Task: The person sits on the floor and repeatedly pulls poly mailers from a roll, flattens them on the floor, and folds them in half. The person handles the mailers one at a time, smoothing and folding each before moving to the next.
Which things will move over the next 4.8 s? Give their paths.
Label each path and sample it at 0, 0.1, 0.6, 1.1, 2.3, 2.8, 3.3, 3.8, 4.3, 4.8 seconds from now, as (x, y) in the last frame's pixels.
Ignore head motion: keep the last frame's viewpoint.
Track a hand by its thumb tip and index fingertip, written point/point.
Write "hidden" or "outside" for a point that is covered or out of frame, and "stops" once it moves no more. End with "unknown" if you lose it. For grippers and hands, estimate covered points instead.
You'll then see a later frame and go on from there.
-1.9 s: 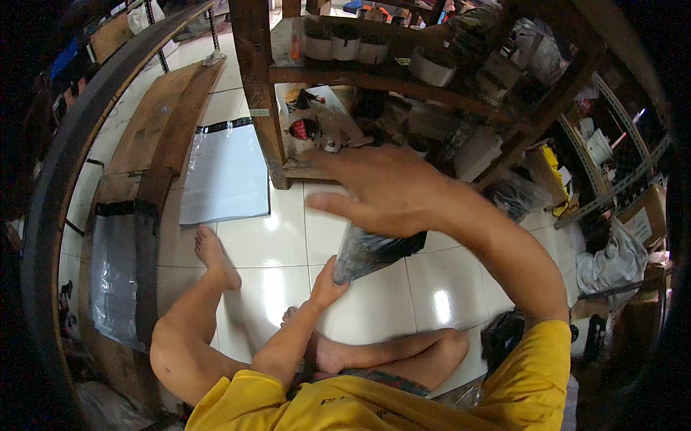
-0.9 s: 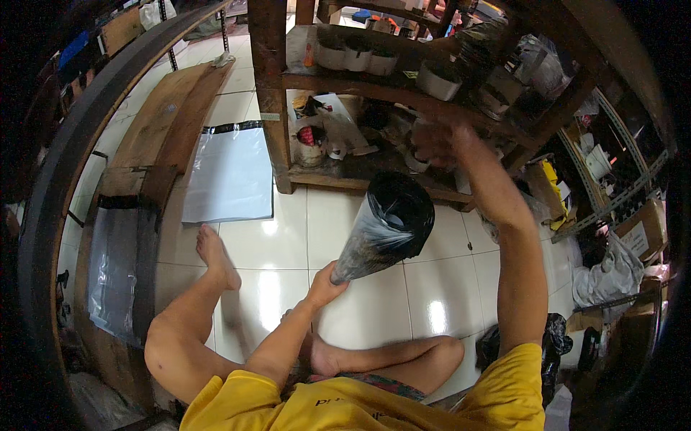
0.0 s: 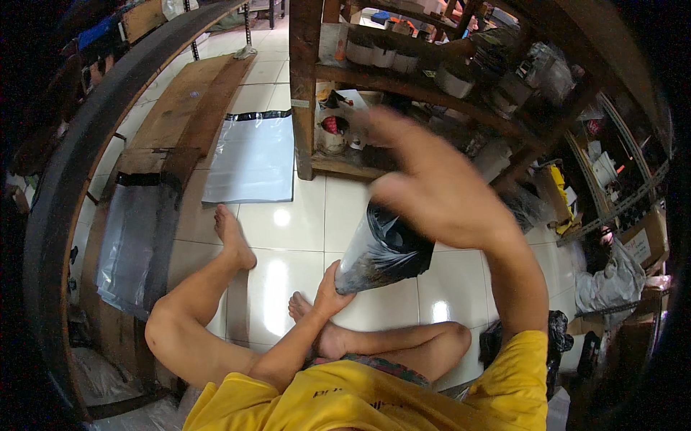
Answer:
rolled bundle of gray poly mailers: (382, 246) (383, 266) (400, 252) (404, 243) (402, 247) (402, 251) stops
left hand: (355, 291)/(339, 260) (360, 291)/(343, 260) (360, 292)/(343, 259) (360, 291)/(341, 261) (363, 293)/(345, 262) (365, 294)/(345, 263) (364, 295)/(345, 263) (367, 294)/(344, 262) stops
right hand: (369, 192)/(372, 112) (346, 227)/(337, 169) (343, 175)/(337, 110) (414, 212)/(422, 156) (415, 202)/(411, 181) (424, 211)/(408, 195) (419, 212)/(407, 194) (425, 225)/(408, 204) (413, 222)/(401, 203) (411, 229)/(400, 204)

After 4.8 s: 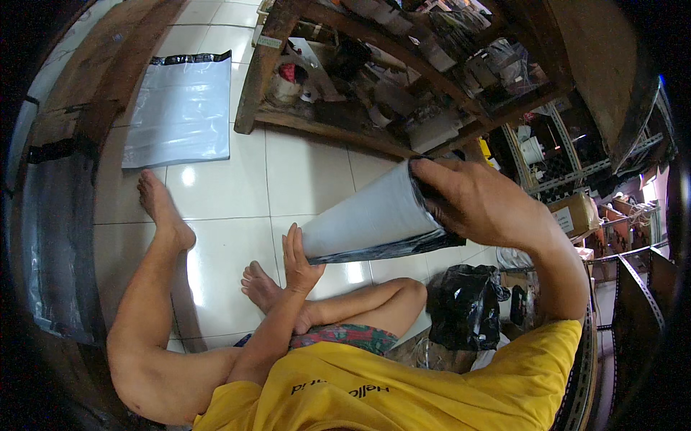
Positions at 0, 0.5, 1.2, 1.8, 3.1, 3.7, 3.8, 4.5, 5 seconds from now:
rolled bundle of gray poly mailers: (378, 219) (378, 216) (383, 213) (379, 207) (374, 206) (376, 201) (374, 202) stops
right hand: (434, 202)/(425, 176) (441, 198)/(437, 168) (442, 190)/(426, 158) (426, 174)/(405, 142) (415, 185)/(407, 143) (434, 155)/(428, 138) (432, 159)/(429, 139) (431, 191)/(411, 154) (417, 182)/(388, 154)

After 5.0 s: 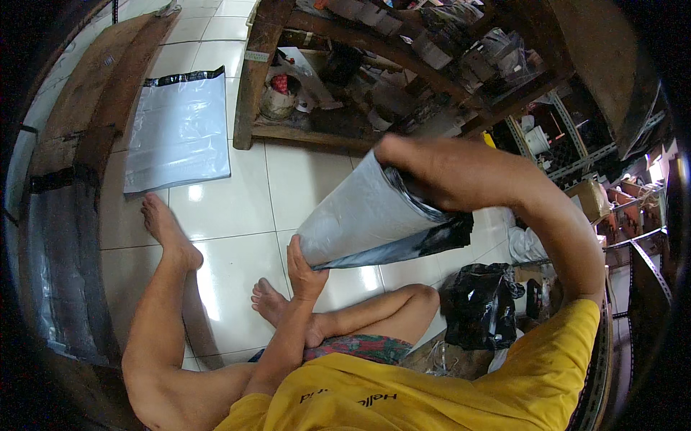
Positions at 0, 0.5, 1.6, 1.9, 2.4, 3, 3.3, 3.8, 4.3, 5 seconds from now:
rolled bundle of gray poly mailers: (376, 215) (369, 216) (370, 213) (363, 207) (349, 217) (359, 189) (369, 203) (367, 201) stops
left hand: (326, 258)/(295, 234) (323, 258)/(293, 233) (318, 256)/(289, 233) (315, 258)/(293, 228) (314, 255)/(284, 230) (312, 251)/(294, 218) stops
right hand: (417, 190)/(383, 163) (401, 128)/(384, 85) (351, 154)/(348, 92) (373, 95)/(356, 56) (339, 150)/(327, 114) (419, 145)/(403, 111) (401, 155)/(384, 140) (396, 165)/(387, 149) (398, 164)/(389, 150) (402, 166)/(395, 154)

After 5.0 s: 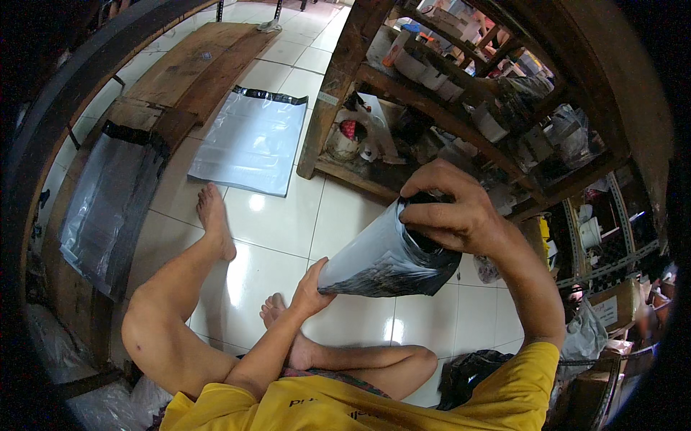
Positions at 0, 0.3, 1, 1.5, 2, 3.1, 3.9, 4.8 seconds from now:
rolled bundle of gray poly mailers: (389, 254) (387, 256) (375, 285) (381, 272) (380, 270) (383, 263) (381, 260) (387, 259)
left hand: (337, 291)/(325, 258) (336, 290)/(323, 257) (336, 293)/(309, 255) (339, 291)/(310, 255) (340, 291)/(313, 256) (337, 289)/(315, 254) stops
right hand: (419, 229)/(410, 214) (427, 239)/(414, 225) (411, 262)/(394, 251) (391, 243)/(387, 232) (408, 243)/(397, 230) (403, 229)/(392, 220) (405, 225)/(387, 210) (373, 211)/(370, 162)

